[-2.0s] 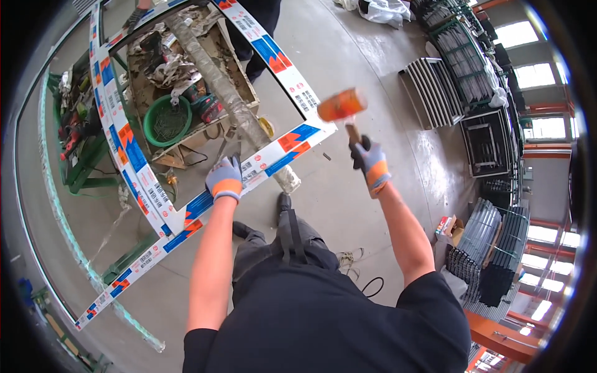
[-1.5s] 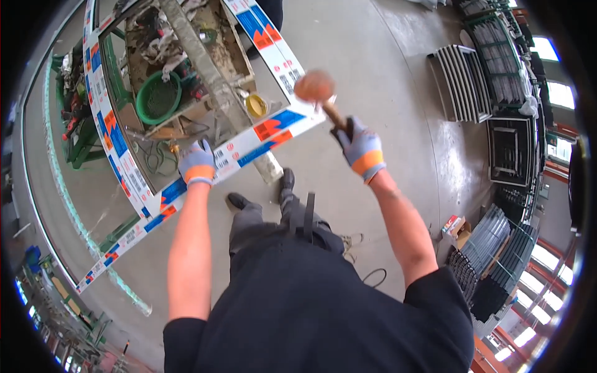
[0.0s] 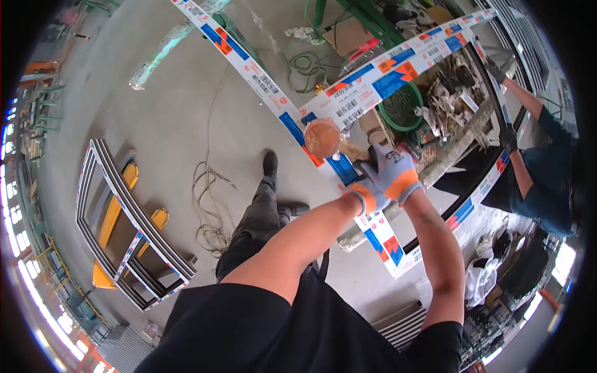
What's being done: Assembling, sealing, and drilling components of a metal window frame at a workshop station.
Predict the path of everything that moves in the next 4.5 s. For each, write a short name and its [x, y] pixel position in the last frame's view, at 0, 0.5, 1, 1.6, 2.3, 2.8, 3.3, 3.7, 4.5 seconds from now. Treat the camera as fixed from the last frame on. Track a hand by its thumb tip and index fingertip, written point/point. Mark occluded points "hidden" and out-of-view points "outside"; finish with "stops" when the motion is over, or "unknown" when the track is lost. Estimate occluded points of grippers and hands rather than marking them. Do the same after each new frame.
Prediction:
orange rubber mallet with wooden handle: [332, 143] [367, 100] [429, 282] [446, 149] [475, 57] [508, 193] [501, 188] stops
left hand: [386, 203]/[391, 197] [384, 199]/[380, 199] [382, 115]/[388, 106] [390, 114]/[392, 103] [410, 114]/[412, 109] [419, 125]/[422, 119] [419, 125]/[420, 120] [416, 118]/[415, 113] [416, 117]/[415, 112]
right hand: [369, 171]/[380, 160] [379, 135]/[393, 136] [403, 284]/[395, 283] [435, 168]/[430, 176] [472, 73]/[470, 81] [500, 201]/[494, 205] [494, 199]/[490, 204] stops

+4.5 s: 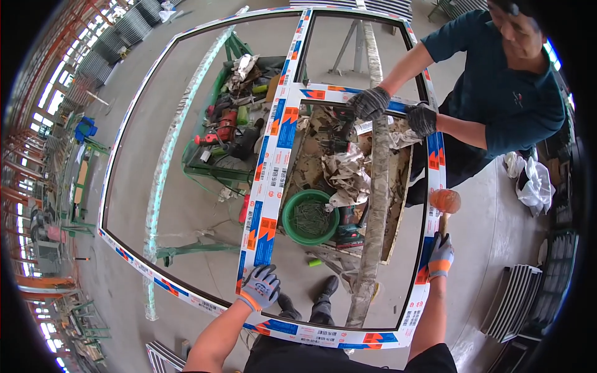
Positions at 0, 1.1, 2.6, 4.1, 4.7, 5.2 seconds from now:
orange rubber mallet with wooden handle: [444, 210] [396, 188] hidden hidden [392, 193] [392, 193]
green cordless drill: [348, 231] [348, 231] [344, 220] [347, 273] [384, 355] [378, 364]
left hand: [277, 290]/[276, 284] [279, 286]/[280, 278] [272, 283]/[271, 277] [272, 294]/[271, 288] [282, 293]/[281, 286] [314, 216]/[315, 211]
right hand: [440, 234]/[444, 236] [396, 211]/[401, 214] [341, 220]/[346, 219] [339, 274]/[340, 274] [366, 354]/[365, 355] [369, 352]/[364, 355]

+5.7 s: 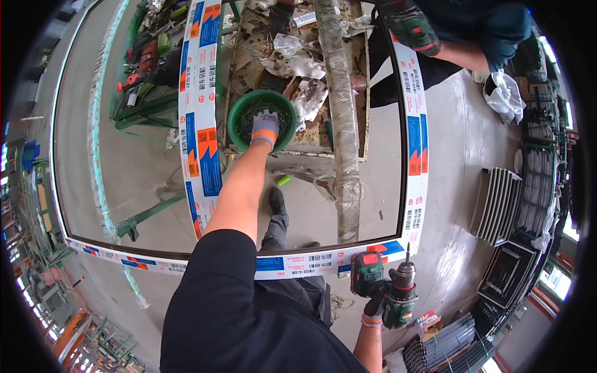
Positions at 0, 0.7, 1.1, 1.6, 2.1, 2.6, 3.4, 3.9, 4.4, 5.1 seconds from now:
green cordless drill: [388, 287] [406, 353] [358, 372] outside [367, 340] [385, 260] [312, 205] [314, 204] [320, 206] [318, 208]
long metal screw: hidden [347, 353] [302, 368] [268, 361] [303, 347] [302, 308] [299, 251] [305, 254] stops
left hand: [275, 117]/[274, 113] [334, 360]/[335, 354] [291, 370]/[298, 365] [253, 359]/[260, 357] [288, 348]/[295, 346] [300, 305]/[294, 300] [284, 269]/[277, 257] [283, 267]/[276, 257] stops
right hand: [383, 284]/[384, 279] [395, 357]/[396, 353] outside outside [374, 349]/[360, 343] [390, 268]/[379, 268] [323, 212]/[315, 209] [324, 214]/[318, 210] [328, 215]/[321, 212] [328, 216]/[315, 216]

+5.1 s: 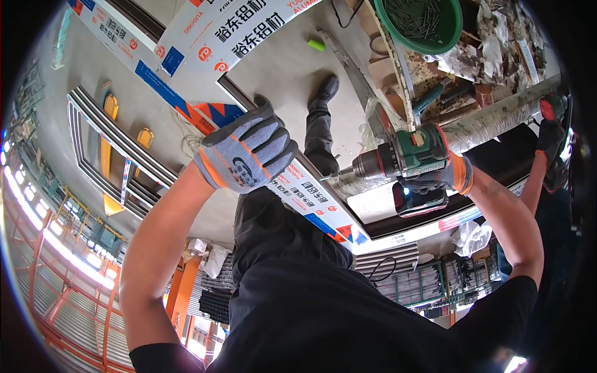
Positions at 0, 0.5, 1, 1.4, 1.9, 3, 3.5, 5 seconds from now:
green cordless drill: [410, 160] [402, 163] [396, 161] [389, 162] [380, 164] [319, 298] [350, 273] [375, 282]
left hand: [275, 165]/[282, 147] [274, 165]/[283, 147] [269, 164]/[279, 146] [266, 162]/[278, 142] [267, 161]/[280, 143] [258, 235]/[264, 219] [445, 166]/[448, 135] [529, 64]/[525, 54]
right hand: [405, 180]/[398, 162] [398, 179]/[389, 162] [392, 178]/[382, 162] [386, 180]/[375, 162] [376, 186]/[369, 171] [314, 295]/[341, 295] [341, 274]/[372, 268] [368, 276]/[394, 276]

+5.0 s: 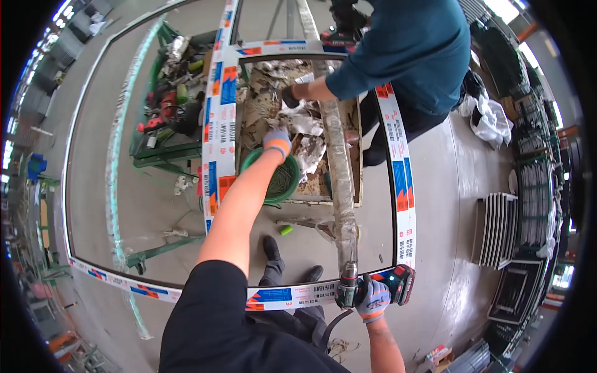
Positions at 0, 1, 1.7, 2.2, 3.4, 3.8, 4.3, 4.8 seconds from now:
green cordless drill: [366, 287] outside [282, 356] [320, 269] [284, 231] [284, 229] [285, 227] [286, 233]
long metal screw: hidden [272, 369] [222, 339] [252, 240] [242, 230] [241, 229] [244, 226] [240, 235]
left hand: [286, 136]/[283, 134] [257, 367]/[264, 363] [208, 333]/[224, 336] [208, 263]/[213, 259] [231, 207]/[238, 198] [231, 205]/[240, 197] [235, 207]/[241, 197] [230, 205]/[237, 197]
right hand: [361, 289]/[367, 275] outside [276, 365]/[271, 359] [317, 282]/[312, 274] [284, 243]/[277, 233] [283, 243]/[276, 231] [283, 239]/[278, 227] [284, 242]/[279, 236]

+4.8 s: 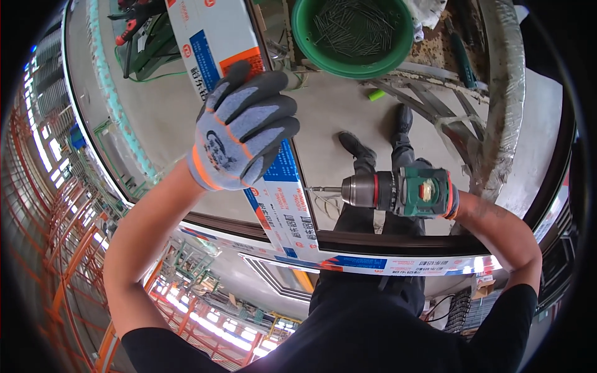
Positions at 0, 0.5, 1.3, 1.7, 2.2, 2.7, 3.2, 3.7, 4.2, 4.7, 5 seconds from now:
green cordless drill: [406, 192] [407, 197] [397, 196] [386, 190] [361, 181] [359, 181] [370, 204] [455, 312] [416, 291] [334, 271] [328, 265]
left hand: [273, 149]/[287, 125] [267, 155]/[283, 134] [268, 154]/[283, 134] [257, 160]/[270, 140] [250, 158]/[265, 141] [254, 161]/[266, 143] [265, 173]/[276, 163] [282, 232]/[290, 219] [422, 303]/[432, 293] [354, 287]/[352, 276] [337, 276]/[348, 258]
right hand: [399, 210]/[392, 197] [398, 211]/[384, 197] [394, 209]/[380, 197] [381, 200]/[364, 181] [359, 192]/[347, 171] [365, 195]/[338, 161] [379, 236]/[354, 186] [431, 320]/[434, 305] [420, 342]/[434, 324] [374, 55]/[376, 46] [360, 45]/[359, 37]

